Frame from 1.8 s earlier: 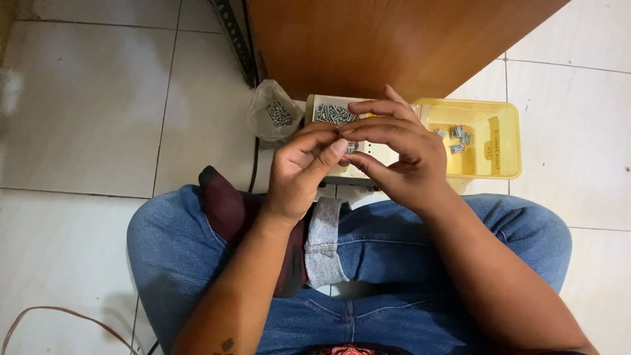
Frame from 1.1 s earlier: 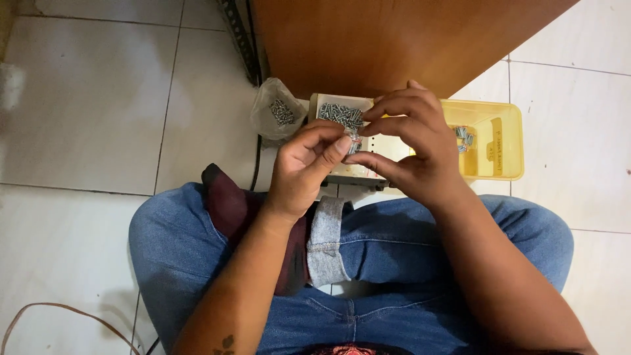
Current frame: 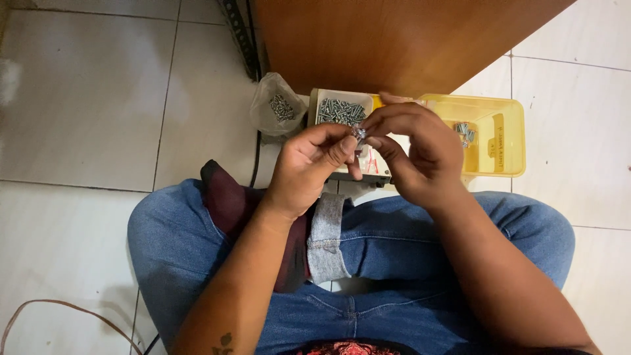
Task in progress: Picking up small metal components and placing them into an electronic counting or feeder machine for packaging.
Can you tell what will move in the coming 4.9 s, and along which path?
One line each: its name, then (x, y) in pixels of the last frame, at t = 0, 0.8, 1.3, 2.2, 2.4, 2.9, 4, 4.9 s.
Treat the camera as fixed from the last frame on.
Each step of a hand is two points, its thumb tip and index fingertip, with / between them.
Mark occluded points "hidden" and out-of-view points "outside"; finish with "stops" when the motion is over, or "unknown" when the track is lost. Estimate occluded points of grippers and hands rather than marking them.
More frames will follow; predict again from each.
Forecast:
small clear bag of screws: (359, 136) (356, 139) (358, 142) (349, 141) (350, 145) (345, 141) (346, 147) (342, 137)
left hand: (349, 147)/(360, 141) (353, 142)/(359, 136) (351, 143)/(357, 134) (361, 156)/(356, 136) (352, 155)/(351, 135) (353, 155)/(348, 135) (360, 157)/(351, 141) (341, 149)/(336, 127)
right hand: (367, 142)/(375, 136) (359, 134)/(360, 130) (355, 136)/(360, 132) (363, 144)/(364, 143) (364, 152)/(361, 149) (356, 140)/(359, 136) (357, 156)/(360, 152) (347, 143)/(356, 136)

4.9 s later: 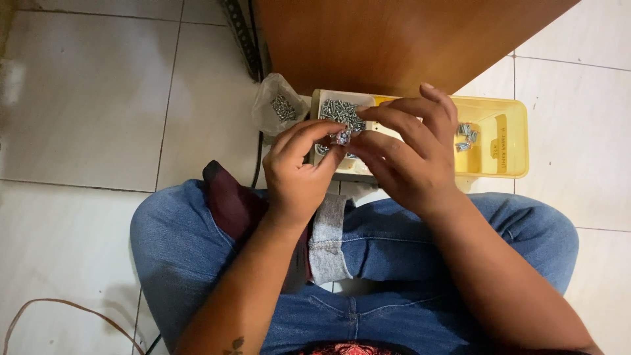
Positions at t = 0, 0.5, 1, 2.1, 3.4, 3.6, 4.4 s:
small clear bag of screws: (343, 137) (339, 137) (337, 141) (356, 144) stops
left hand: (342, 149)/(338, 127) (337, 141)/(336, 127) (340, 141)/(338, 127) (349, 146)/(357, 140) (350, 143)/(359, 135) (350, 144)/(358, 135) (344, 139)/(354, 131)
right hand: (348, 143)/(357, 136) (347, 134)/(350, 134) (344, 151)/(345, 138) (361, 162)/(367, 151) (362, 153)/(369, 146) (361, 149)/(367, 146) (356, 145)/(361, 139)

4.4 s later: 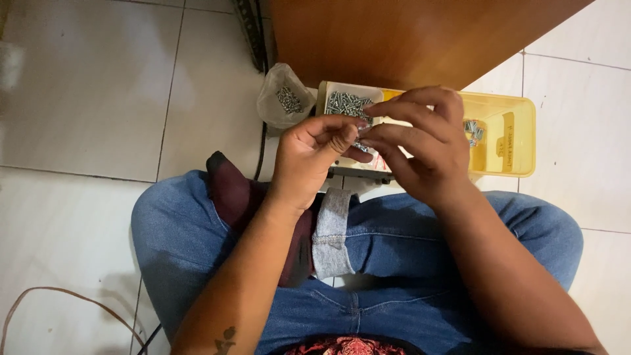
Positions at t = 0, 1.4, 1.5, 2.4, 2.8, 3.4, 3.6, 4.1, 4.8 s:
small clear bag of screws: (362, 141) (357, 158) (357, 165) (354, 160) (355, 156) (355, 157) (355, 157) (376, 119) (479, 144)
left hand: (351, 133)/(360, 125) (348, 159)/(357, 156) (346, 166)/(358, 161) (344, 162)/(355, 156) (345, 160)/(356, 151) (346, 161)/(355, 153) (346, 162)/(355, 153) (355, 126)/(350, 98) (357, 122)/(357, 111)
right hand: (363, 139)/(369, 133) (351, 166)/(367, 127) (351, 169)/(368, 130) (362, 158)/(374, 162) (362, 155)/(377, 155) (360, 156)/(377, 158) (360, 156)/(377, 160) (373, 126)/(384, 101) (487, 147)/(487, 136)

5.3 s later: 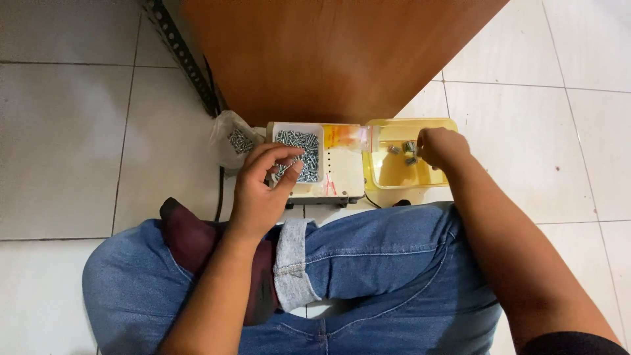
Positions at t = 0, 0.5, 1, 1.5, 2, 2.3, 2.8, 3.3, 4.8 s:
small empty clear plastic bag: hidden hidden hidden hidden hidden hidden hidden (355, 138) (322, 173)
left hand: (302, 163)/(301, 152) (302, 162)/(301, 151) (302, 164)/(304, 152) (303, 166)/(305, 154) (285, 159)/(294, 150) (290, 162)/(292, 152) (279, 155)/(280, 142) (276, 157)/(280, 153) (319, 193)/(320, 171)
right hand: (421, 155)/(422, 149) (425, 151)/(423, 141) (432, 145)/(430, 137) (430, 137)/(425, 136) (466, 121)/(464, 113) (489, 112)/(488, 107) (504, 94)/(509, 89) (367, 139)/(360, 135) (335, 179)/(330, 159)

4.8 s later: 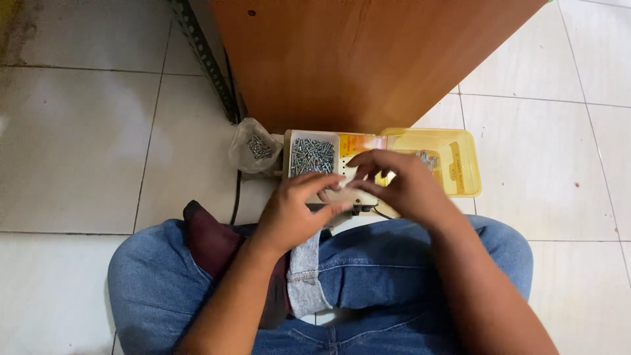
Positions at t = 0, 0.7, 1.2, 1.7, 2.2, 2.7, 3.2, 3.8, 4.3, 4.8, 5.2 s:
small empty clear plastic bag: (344, 183) hidden hidden hidden (366, 154) (313, 178) (322, 174) (317, 175) (318, 177) (319, 169) (321, 169)
left hand: (341, 204)/(342, 182) (323, 170)/(325, 166) (312, 168)/(312, 164) (304, 167)/(302, 161) (312, 177)/(306, 171) (318, 178)/(314, 173) (313, 173)/(316, 174) (309, 170)/(312, 171) (307, 168)/(312, 173) (305, 167)/(312, 167) (311, 170)/(315, 166)
right hand: (356, 190)/(352, 170) (323, 229)/(326, 232) (329, 226)/(331, 230) (347, 225)/(345, 230) (369, 162)/(368, 151) (318, 186)/(319, 174) (329, 165)/(328, 165) (323, 177)/(325, 175) (316, 193)/(332, 183) (321, 176)/(332, 166) (326, 171)/(332, 165)

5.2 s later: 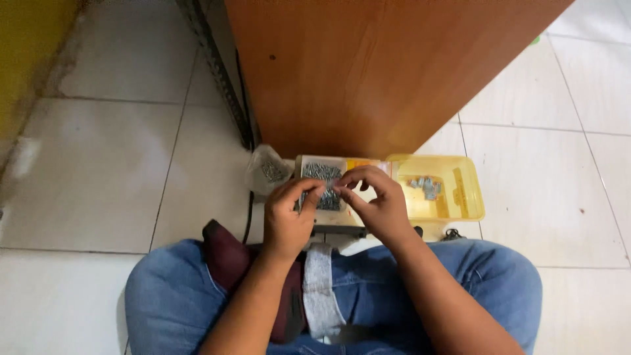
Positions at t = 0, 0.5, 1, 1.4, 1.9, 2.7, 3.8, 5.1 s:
small empty clear plastic bag: (330, 186) (330, 190) (325, 199) (321, 201) (322, 194) (327, 195) (332, 195) (323, 202)
left hand: (322, 187)/(325, 183) (319, 185)/(325, 185) (332, 207)/(334, 192) (326, 207)/(329, 196) (325, 197)/(325, 182) (324, 190)/(329, 180) (332, 213)/(335, 186) (316, 216)/(321, 200)
right hand: (334, 188)/(340, 183) (339, 187)/(339, 184) (342, 191)/(335, 196) (347, 192)/(330, 200) (330, 204)/(326, 195) (332, 203)/(324, 191) (339, 195)/(332, 198) (328, 209)/(323, 205)

